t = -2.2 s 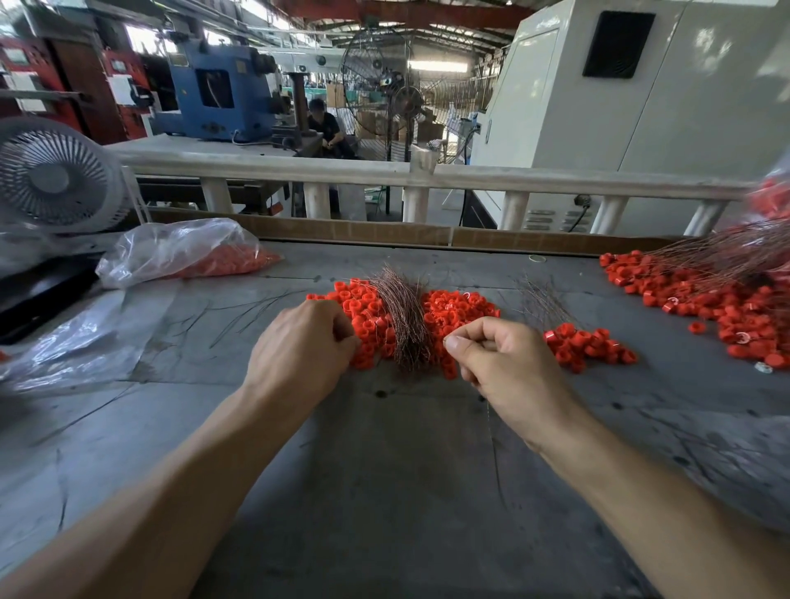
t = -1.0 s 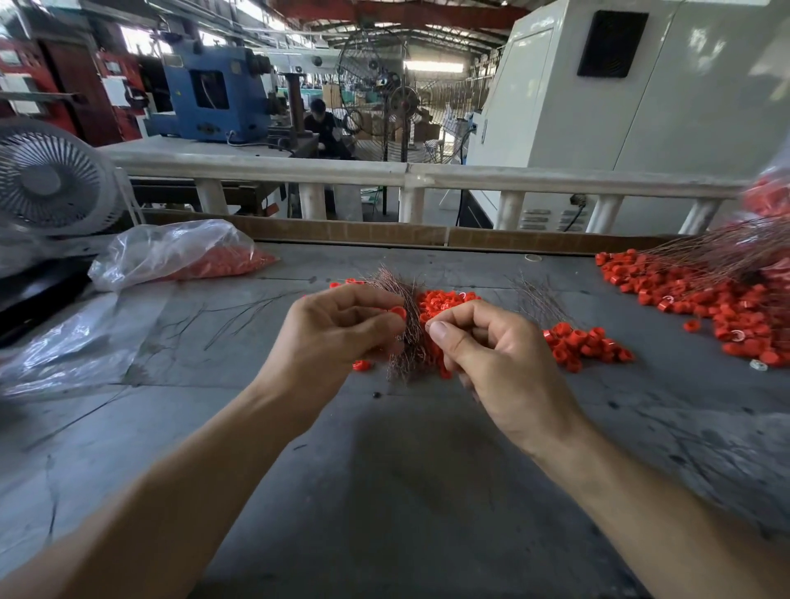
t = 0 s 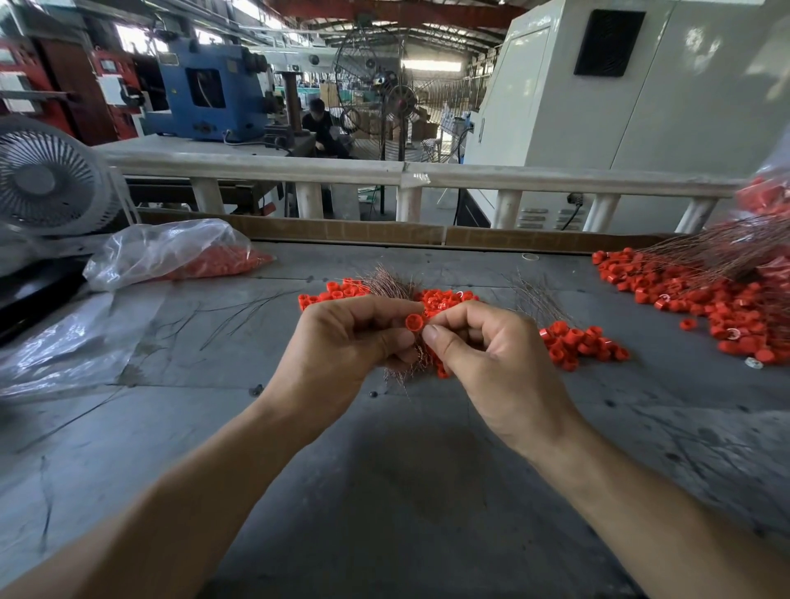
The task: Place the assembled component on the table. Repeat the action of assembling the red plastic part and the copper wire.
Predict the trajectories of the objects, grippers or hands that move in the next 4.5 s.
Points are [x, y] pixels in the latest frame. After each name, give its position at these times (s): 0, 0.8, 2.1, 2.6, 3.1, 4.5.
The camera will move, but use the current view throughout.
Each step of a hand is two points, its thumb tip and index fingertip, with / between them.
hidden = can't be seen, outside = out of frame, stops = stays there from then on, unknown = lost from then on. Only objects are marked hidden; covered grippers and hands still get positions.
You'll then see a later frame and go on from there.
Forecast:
red plastic seal cap: [415, 322] [419, 326] [358, 280] [351, 280] [365, 286] [411, 318]
left hand: [405, 339]/[417, 312] [401, 335]/[422, 312] [349, 290]/[362, 277] [344, 286]/[355, 276] [358, 294]/[370, 284] [402, 328]/[415, 315]
right hand: [425, 329]/[423, 338] [429, 328]/[427, 341] [410, 351]/[379, 338] [379, 393]/[357, 382] [381, 387]/[373, 381] [432, 314]/[433, 306]

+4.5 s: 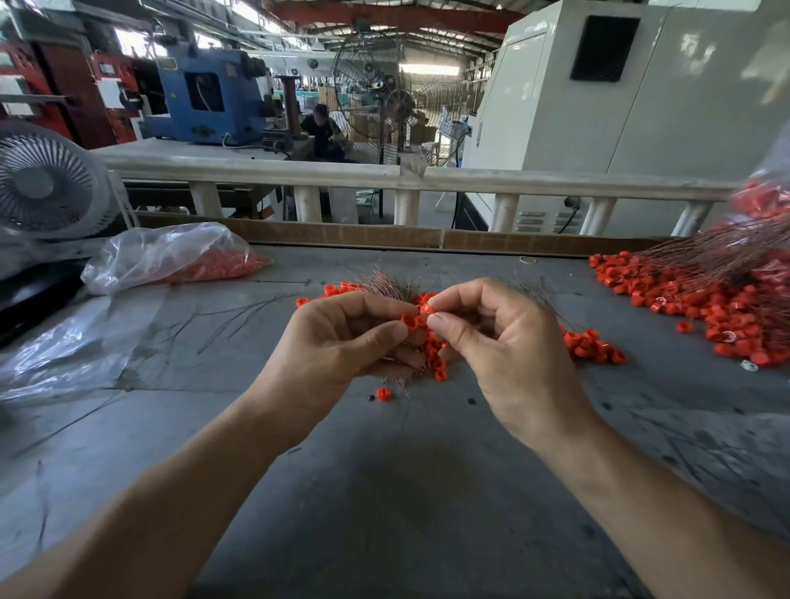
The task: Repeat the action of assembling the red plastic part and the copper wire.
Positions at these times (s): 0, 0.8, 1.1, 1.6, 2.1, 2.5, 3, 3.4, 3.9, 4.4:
red plastic seal cap: [409, 321] [415, 323] [413, 320] [412, 319] [413, 322] [412, 321] [417, 320] [426, 323] [413, 314] [413, 333]
thin copper wire: [402, 389] [408, 391] [406, 391] [407, 390] [407, 392] [410, 393] [407, 372] [406, 355] [403, 333] [400, 310]
left hand: [399, 331]/[413, 318] [407, 335]/[422, 321] [405, 335]/[418, 318] [405, 333]/[417, 314] [407, 332]/[422, 315] [405, 333]/[417, 319] [403, 323]/[419, 325] [409, 330]/[425, 331] [407, 327]/[410, 312] [394, 321]/[398, 318]
right hand: [429, 317]/[430, 310] [430, 323]/[424, 307] [431, 319]/[426, 310] [422, 324]/[421, 311] [426, 325]/[419, 316] [424, 332]/[418, 318] [423, 327]/[425, 320] [430, 322]/[435, 326] [419, 324]/[414, 298] [413, 339]/[409, 323]

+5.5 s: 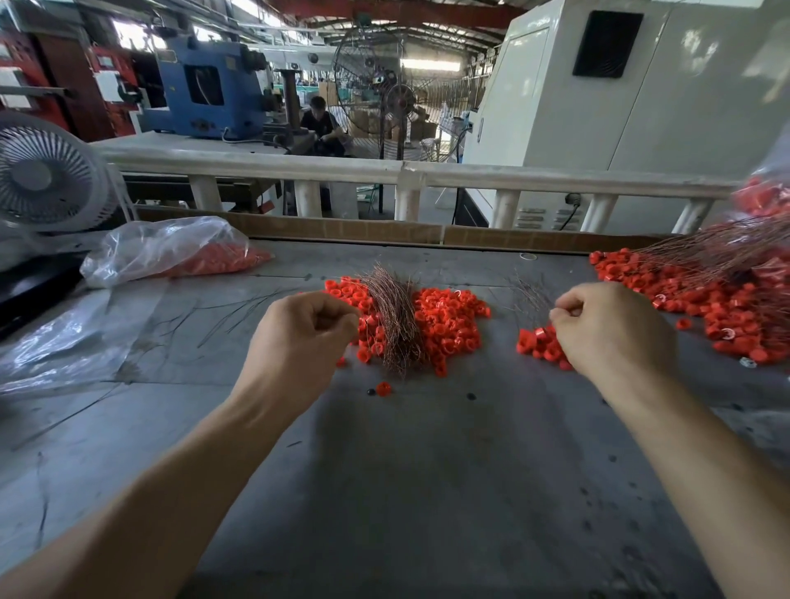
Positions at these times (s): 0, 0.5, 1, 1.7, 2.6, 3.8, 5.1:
left hand: [350, 320]/[361, 323] [362, 350]/[362, 353] [333, 350]/[339, 345] [362, 351]/[367, 337] [417, 391]/[388, 373] [414, 355]/[409, 373] [433, 375]/[407, 386]
right hand: [556, 313]/[556, 314] [433, 360]/[422, 353] [409, 374]/[395, 374] [398, 374]/[393, 369] [397, 368]/[389, 349] [408, 361]/[398, 359] [407, 359]/[392, 359]

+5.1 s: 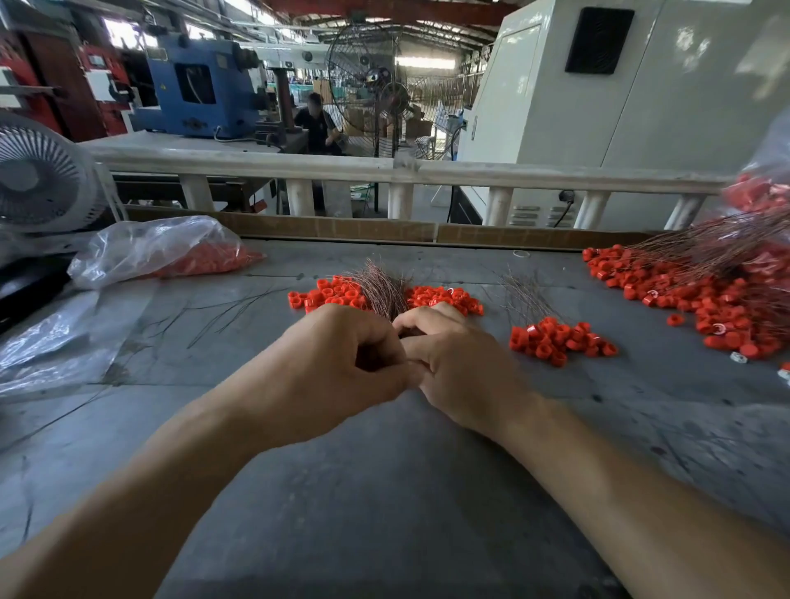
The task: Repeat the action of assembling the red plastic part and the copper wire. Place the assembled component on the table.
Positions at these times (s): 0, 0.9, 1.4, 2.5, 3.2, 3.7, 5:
red plastic seal cap: hidden hidden hidden [393, 311] [397, 304] [406, 304] [380, 291]
left hand: [423, 373]/[397, 385] [382, 340]/[360, 363] [348, 333]/[336, 337] [402, 335]/[395, 310] [402, 330]/[394, 300] [391, 319]/[396, 300] [369, 300]/[378, 296]
right hand: [399, 357]/[384, 358] [399, 355]/[387, 345] [427, 323]/[422, 325] [428, 305]/[422, 307] [409, 308]/[406, 311] [421, 307]/[416, 310] [364, 383]/[357, 379]

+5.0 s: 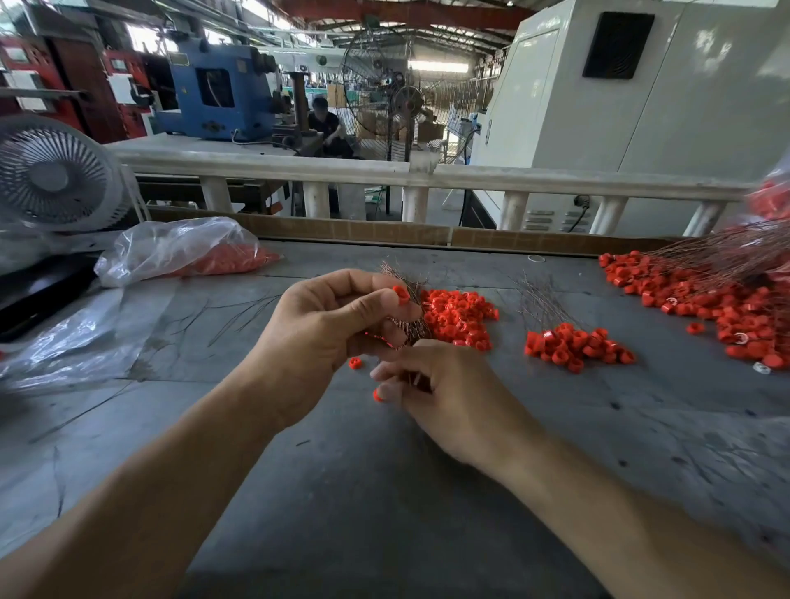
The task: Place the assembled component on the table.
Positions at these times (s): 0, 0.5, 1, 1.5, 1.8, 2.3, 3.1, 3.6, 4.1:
small red plastic insert: [378, 395] [402, 358] [432, 311] [426, 314] [426, 311] [429, 304] hidden hidden hidden
red plastic seal cap: [400, 294] [403, 296] [420, 315] [419, 315] [421, 312] [426, 306] [427, 309] [423, 314] [431, 317]
left hand: [389, 302]/[397, 298] [393, 302]/[402, 298] [409, 326]/[417, 319] [412, 328]/[419, 315] [421, 326]/[421, 310] [426, 320]/[426, 303] [419, 322]/[427, 310] [416, 321]/[423, 316] [412, 315]/[430, 324]
right hand: [381, 384]/[374, 380] [395, 375]/[405, 374] [429, 319]/[441, 314] [429, 325]/[427, 313] [428, 324]/[426, 313] [438, 314]/[433, 305] [445, 316]/[437, 308] [434, 326]/[428, 313] [430, 319]/[437, 316]

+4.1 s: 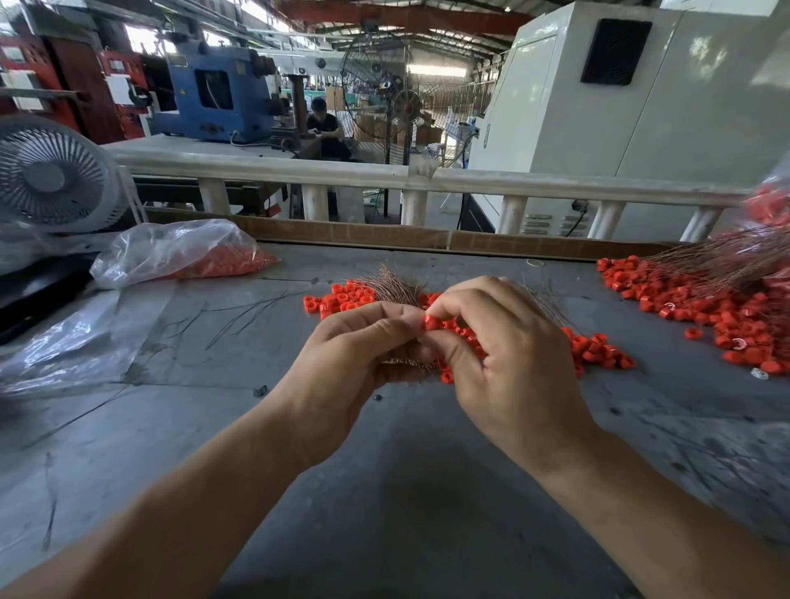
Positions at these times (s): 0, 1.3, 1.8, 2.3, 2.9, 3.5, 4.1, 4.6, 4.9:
red plastic seal cap: [432, 322] [432, 329] [432, 332] [432, 339] [428, 331] [424, 322] hidden hidden hidden
thin copper wire: hidden hidden hidden hidden [416, 272] [416, 311] [399, 330] [529, 295] hidden
left hand: [413, 320]/[431, 329] [421, 331]/[434, 345] [426, 333]/[436, 346] [421, 338]/[434, 353] [420, 333]/[425, 326] [413, 326]/[410, 327] [384, 313]/[379, 318] [355, 312]/[363, 311] [342, 324]/[348, 330]
right hand: [430, 324]/[438, 322] [432, 329]/[438, 328] [427, 342]/[432, 330] [434, 338]/[438, 341] [425, 331]/[424, 321] [413, 342]/[423, 320] [411, 351]/[403, 345] [533, 299]/[540, 300] [554, 322]/[563, 330]

